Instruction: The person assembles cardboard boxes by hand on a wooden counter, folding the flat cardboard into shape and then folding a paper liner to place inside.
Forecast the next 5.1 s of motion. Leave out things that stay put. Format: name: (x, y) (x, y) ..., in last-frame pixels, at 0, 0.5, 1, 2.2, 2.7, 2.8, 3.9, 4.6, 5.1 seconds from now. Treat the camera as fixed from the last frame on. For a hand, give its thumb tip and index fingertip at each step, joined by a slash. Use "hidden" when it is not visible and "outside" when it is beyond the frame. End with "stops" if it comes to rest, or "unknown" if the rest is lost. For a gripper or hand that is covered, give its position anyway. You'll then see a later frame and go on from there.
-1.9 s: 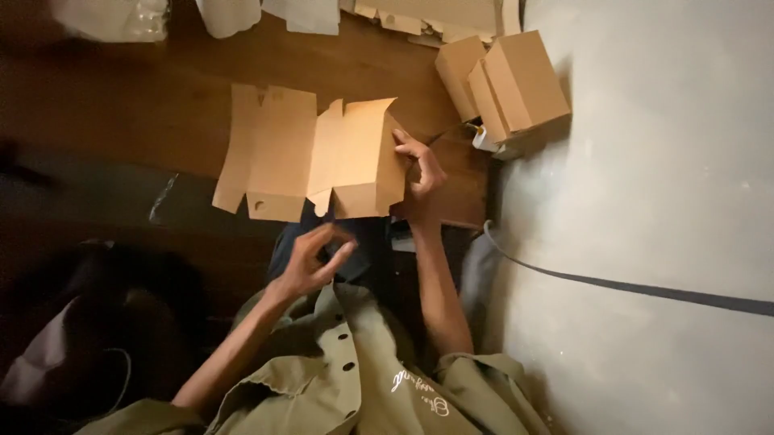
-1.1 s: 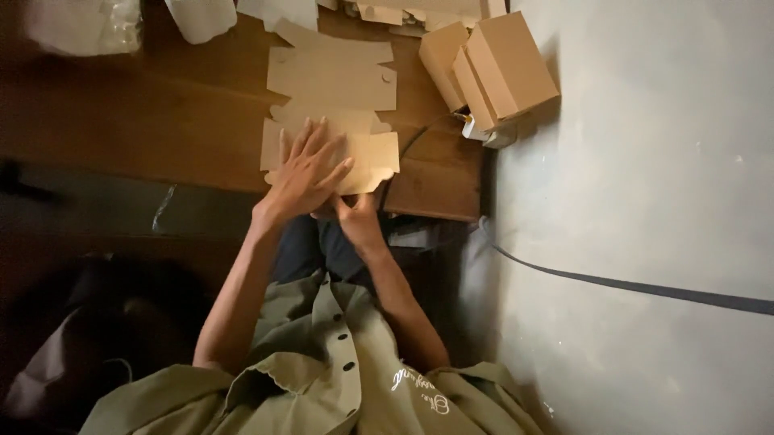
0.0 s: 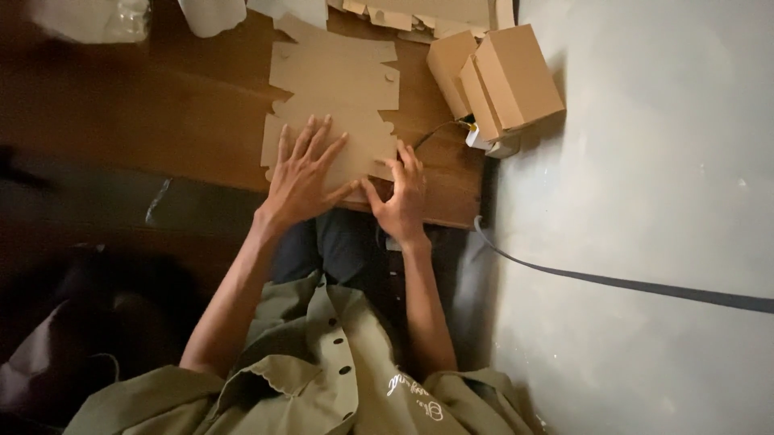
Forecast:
left hand: (358, 185)/(347, 138) (359, 196)/(350, 139) (353, 179)/(351, 138) (358, 182)/(353, 135) (357, 181)/(351, 135) (355, 181)/(351, 136) (298, 189)/(278, 164) (293, 192)/(299, 170) (292, 181)/(295, 154)
right hand: (362, 181)/(378, 163) (364, 188)/(376, 157) (366, 182)/(379, 153) (365, 172)/(383, 151) (365, 188)/(376, 156) (366, 183)/(378, 155) (366, 168)/(376, 150) (340, 216)/(328, 165) (335, 228)/(314, 177)

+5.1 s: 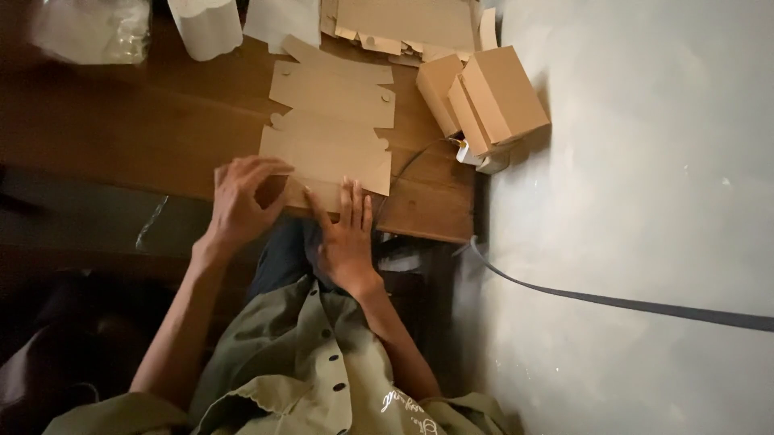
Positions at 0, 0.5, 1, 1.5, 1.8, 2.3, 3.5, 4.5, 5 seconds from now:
left hand: (286, 195)/(289, 169) (286, 193)/(293, 162) (287, 193)/(291, 154) (286, 189)/(283, 140) (283, 196)/(286, 145) (289, 186)/(286, 146) (292, 207)/(294, 182) (322, 178)/(324, 166) (363, 206)/(364, 179)
right hand: (329, 241)/(308, 190) (317, 239)/(310, 189) (315, 237)/(310, 186) (312, 235)/(309, 185) (313, 235)/(309, 185) (312, 238)/(308, 187) (393, 196)/(376, 193) (370, 190)/(363, 177) (377, 175)/(377, 160)

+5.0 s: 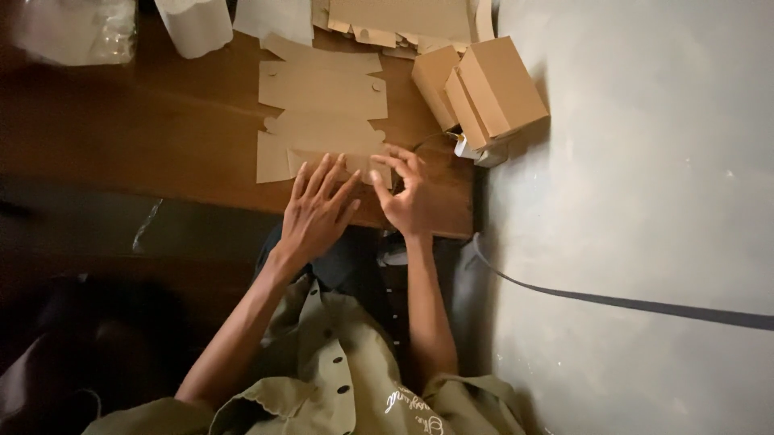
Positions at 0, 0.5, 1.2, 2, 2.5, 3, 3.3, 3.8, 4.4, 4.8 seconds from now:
left hand: (361, 203)/(361, 176) (360, 201)/(356, 171) (358, 200)/(355, 170) (359, 199)/(355, 169) (359, 200)/(356, 170) (338, 206)/(331, 144) (330, 199)/(308, 135) (306, 177)/(303, 147) (303, 169)/(299, 137) (299, 168)/(294, 135)
right hand: (374, 172)/(373, 157) (361, 174)/(369, 152) (362, 173)/(372, 150) (366, 155)/(373, 150) (363, 171)/(370, 147) (339, 181)/(335, 153) (325, 188)/(323, 169) (324, 189)/(321, 164) (324, 189)/(317, 158) (323, 188)/(318, 158)

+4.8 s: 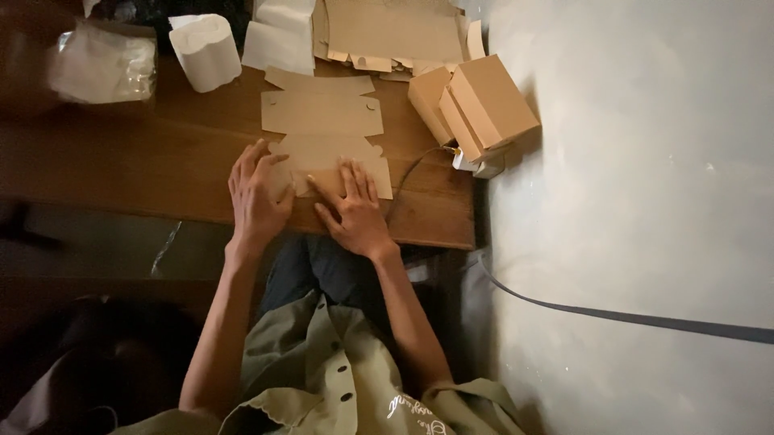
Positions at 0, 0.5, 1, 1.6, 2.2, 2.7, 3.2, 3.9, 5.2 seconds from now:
flat brown die-cut cardboard box blank: (323, 135) (322, 135) (321, 136) (320, 136) (317, 137) (313, 143) (305, 147) (306, 168) (301, 200)
left hand: (292, 190)/(285, 158) (292, 187)/(282, 154) (295, 189)/(282, 156) (294, 194)/(279, 162) (288, 198)/(280, 181) (291, 219)/(292, 211) (300, 222)/(301, 215) (341, 247)/(344, 243) (334, 229)/(343, 203)
right hand: (314, 207)/(309, 179) (313, 207)/(309, 182) (314, 207)/(308, 180) (312, 207)/(309, 182) (362, 199)/(367, 160) (373, 201)/(363, 168) (385, 194)/(391, 173) (404, 175)/(407, 160) (384, 196)/(389, 169)

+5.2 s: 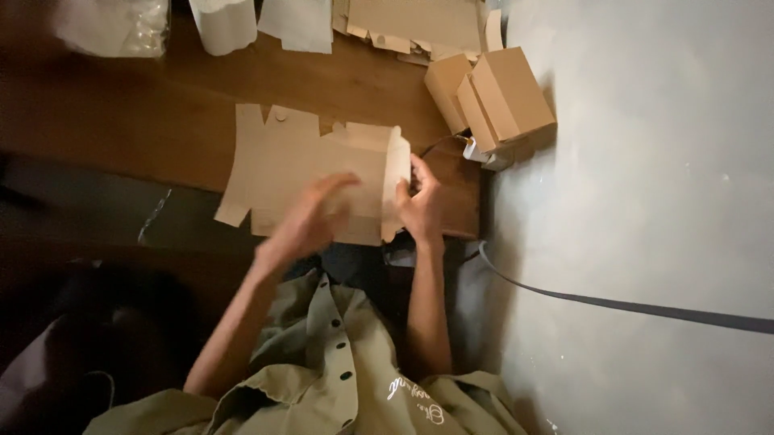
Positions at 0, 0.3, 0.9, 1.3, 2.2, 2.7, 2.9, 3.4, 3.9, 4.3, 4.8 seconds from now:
flat brown die-cut cardboard box blank: (317, 178) (330, 172) (319, 165) (312, 163) (308, 160) (301, 156) (302, 156) (306, 157) stops
left hand: (351, 209)/(362, 184) (332, 197)/(338, 162) (286, 149)/(297, 119) (336, 184)/(340, 152) (341, 178)/(333, 142) (335, 171)/(329, 136) (336, 172)/(330, 135) (344, 169)/(334, 131) (344, 179)/(338, 141) stops
right hand: (402, 180)/(408, 154) (412, 164)/(419, 145) (332, 188)/(333, 164) (341, 191)/(346, 167) (356, 137)/(388, 119) (347, 182)/(371, 154) (348, 178)/(371, 152) (352, 122)/(380, 102) (356, 170)/(378, 144) (357, 181)/(378, 155) (355, 135)/(381, 114)

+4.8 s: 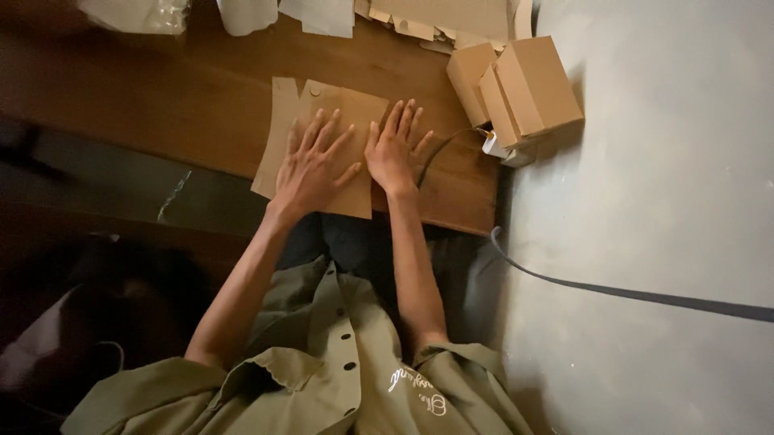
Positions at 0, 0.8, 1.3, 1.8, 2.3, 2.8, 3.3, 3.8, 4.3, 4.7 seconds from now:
flat brown die-cut cardboard box blank: (323, 147) (321, 147) (323, 148) (323, 146) (324, 144) (329, 148) (297, 137) (320, 137) (325, 138) (346, 138)
left hand: (359, 167)/(354, 130) (358, 169)/(353, 129) (361, 171)/(319, 111) (355, 173)/(309, 104) (355, 169)/(311, 107) (330, 154)/(315, 103) (334, 120)/(314, 77) (279, 113)/(235, 96) (253, 143)/(244, 93) (294, 145)/(319, 126)
right hand: (372, 125)/(400, 105) (369, 180)/(390, 153) (372, 137)/(396, 112) (367, 151)/(387, 125) (366, 165)/(385, 139) (374, 121)/(393, 101) (381, 149)/(394, 122) (390, 162)/(389, 146) (323, 169)/(330, 141) (360, 164)/(359, 142)

